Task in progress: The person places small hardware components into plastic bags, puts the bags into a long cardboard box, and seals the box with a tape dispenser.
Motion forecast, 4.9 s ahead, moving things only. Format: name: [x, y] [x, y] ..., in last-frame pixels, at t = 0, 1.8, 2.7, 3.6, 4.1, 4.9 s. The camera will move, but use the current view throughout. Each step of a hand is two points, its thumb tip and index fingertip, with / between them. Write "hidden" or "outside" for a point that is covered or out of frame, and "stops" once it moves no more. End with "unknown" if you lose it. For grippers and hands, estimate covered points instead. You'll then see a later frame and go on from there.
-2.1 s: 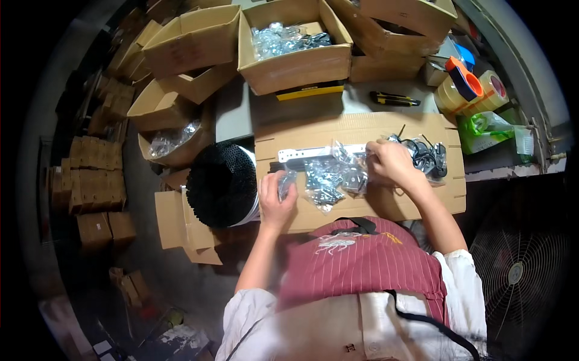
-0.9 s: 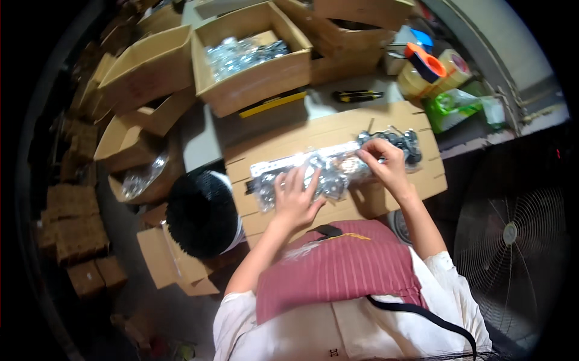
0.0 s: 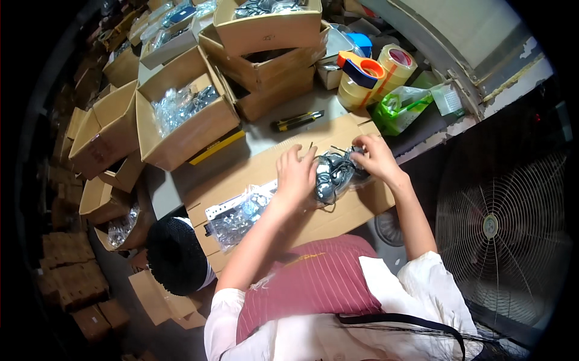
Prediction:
clear bag with wooden dowels: hidden [306, 202] [295, 197] [295, 197] [295, 197] hidden
left hand: [316, 165]/[314, 149] [299, 198]/[298, 190] [282, 216]/[280, 215] [284, 216]/[287, 198] [332, 197]/[328, 192] [316, 185]/[315, 172]
right hand: [353, 157]/[356, 147] [352, 183]/[340, 175] [354, 182]/[341, 171] [355, 179]/[344, 168] [354, 181]/[348, 173] [349, 172]/[342, 165]

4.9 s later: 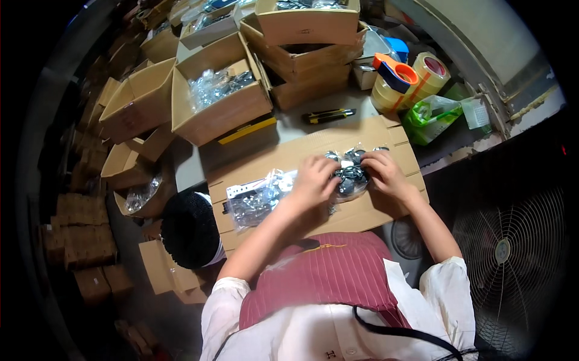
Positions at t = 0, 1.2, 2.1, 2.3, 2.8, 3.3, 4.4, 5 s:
long cardboard box: [315, 185] [315, 185] [313, 192] [312, 190] [309, 190] [308, 190] [307, 195] [309, 191]
clear bag of metal fittings: [276, 191] [298, 207] [285, 202] [279, 202] [279, 202] [278, 203] [295, 197] [295, 197]
left hand: [336, 179]/[338, 167] [306, 175]/[302, 167] [245, 164]/[245, 163] [246, 165]/[244, 164] [247, 166]/[242, 154] [245, 167]/[242, 156] [253, 172]/[251, 156] [261, 170]/[255, 157]
right hand: [371, 172]/[365, 164] [326, 191]/[322, 180] [296, 234]/[292, 227] [294, 199]/[292, 190] [328, 222]/[313, 210] [286, 202]/[278, 189] [351, 234]/[323, 216] [327, 211]/[323, 207]

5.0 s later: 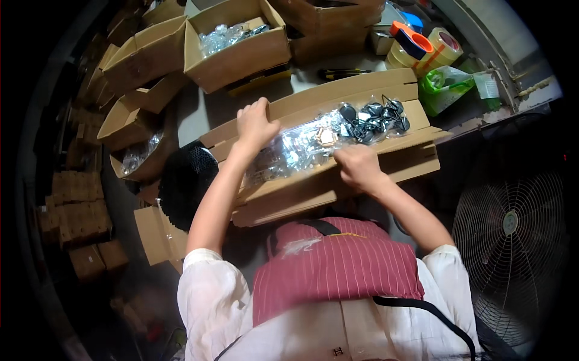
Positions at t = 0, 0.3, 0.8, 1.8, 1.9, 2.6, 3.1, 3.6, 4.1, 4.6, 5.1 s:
bag of black round parts: [373, 120] [373, 120] [373, 120] [373, 120] [373, 120] [373, 120] [377, 129] [379, 128] [378, 129] [384, 127] [384, 127]
left hand: [274, 121]/[268, 108] [305, 143]/[284, 108] [314, 178]/[295, 140] [301, 174]/[286, 130] [304, 177]/[289, 132] [331, 168]/[318, 121] [310, 137]/[295, 110] [312, 138]/[303, 108] [311, 139]/[305, 114] [309, 135]/[298, 110] [241, 167]/[220, 156]
right hand: [342, 164]/[339, 160] [338, 168]/[337, 162] [344, 143]/[349, 119] [355, 157]/[343, 111] [357, 160]/[344, 114] [374, 142]/[365, 118] [356, 125]/[360, 116] [350, 122]/[353, 120] [347, 127]/[353, 127] [344, 122]/[338, 104] [354, 115]/[353, 98]

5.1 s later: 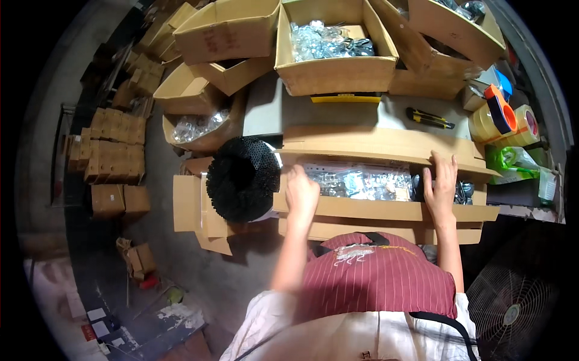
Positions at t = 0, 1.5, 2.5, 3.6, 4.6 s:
long cardboard box: [380, 185] [387, 184] [396, 185] [403, 192] [399, 195]
left hand: [304, 178]/[285, 159] [315, 162]/[302, 164] [364, 207]/[371, 168] [403, 214]/[417, 183] [413, 220]/[420, 184]
right hand: [429, 169]/[435, 153] [425, 179]/[434, 174] [416, 213]/[426, 169] [440, 218]/[467, 174] [418, 221]/[433, 181]

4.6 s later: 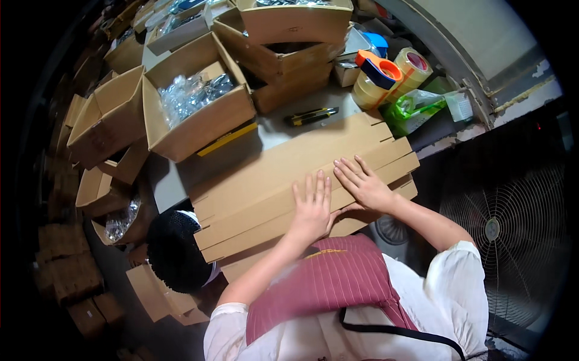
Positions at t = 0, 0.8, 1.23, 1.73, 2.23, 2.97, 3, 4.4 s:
long cardboard box: [312, 200] [302, 197] [303, 210] [303, 207] [307, 201] [315, 196] [314, 196] [280, 216]
orange and blue tape dispenser: [379, 70] [377, 67] [376, 141] [356, 147] [363, 174] [380, 215] [381, 214] [263, 198]
left hand: [339, 213]/[326, 180] [339, 211]/[335, 182] [338, 210]/[334, 181] [341, 212]/[338, 183] [339, 213]/[336, 182] [364, 194]/[355, 162] [368, 191]/[360, 159] [267, 245]/[246, 214]
right hand: [343, 213]/[337, 171] [379, 77]/[383, 67] [379, 149]/[375, 119] [349, 143]/[356, 140] [366, 178]/[363, 156] [375, 214]/[373, 202] [375, 213]/[372, 204] [253, 195]/[265, 188]

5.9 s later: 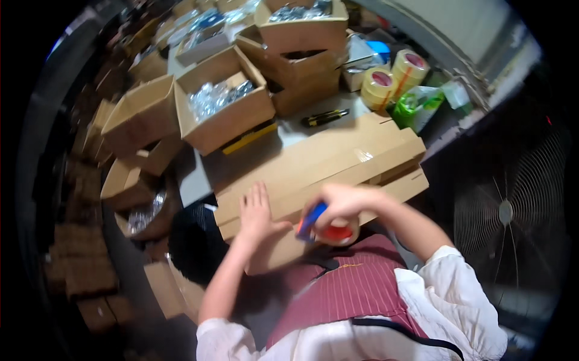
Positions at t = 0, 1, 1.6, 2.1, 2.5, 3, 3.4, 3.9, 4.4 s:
long cardboard box: [321, 185] [308, 198] [280, 212] [282, 219] [280, 219] [293, 211] [294, 221] [300, 214] [301, 204]
orange and blue tape dispenser: [326, 226] [272, 166] [277, 167] [277, 167] [277, 167] [277, 167] [277, 167] [275, 172] [277, 163]
left hand: [287, 227]/[260, 184] [315, 214]/[287, 189] [246, 265]/[239, 264] [244, 250]/[248, 249] [248, 239]/[236, 243] [253, 245]/[243, 250] [253, 262]/[255, 260] [255, 245]/[260, 252] [251, 240]/[246, 241]
right hand: [326, 231]/[311, 220] [279, 176]/[260, 172] [239, 225]/[228, 216] [234, 231]/[232, 225] [237, 231]/[228, 224] [267, 246]/[242, 236] [268, 247]/[252, 243] [274, 175]/[268, 163] [285, 181]/[284, 165]

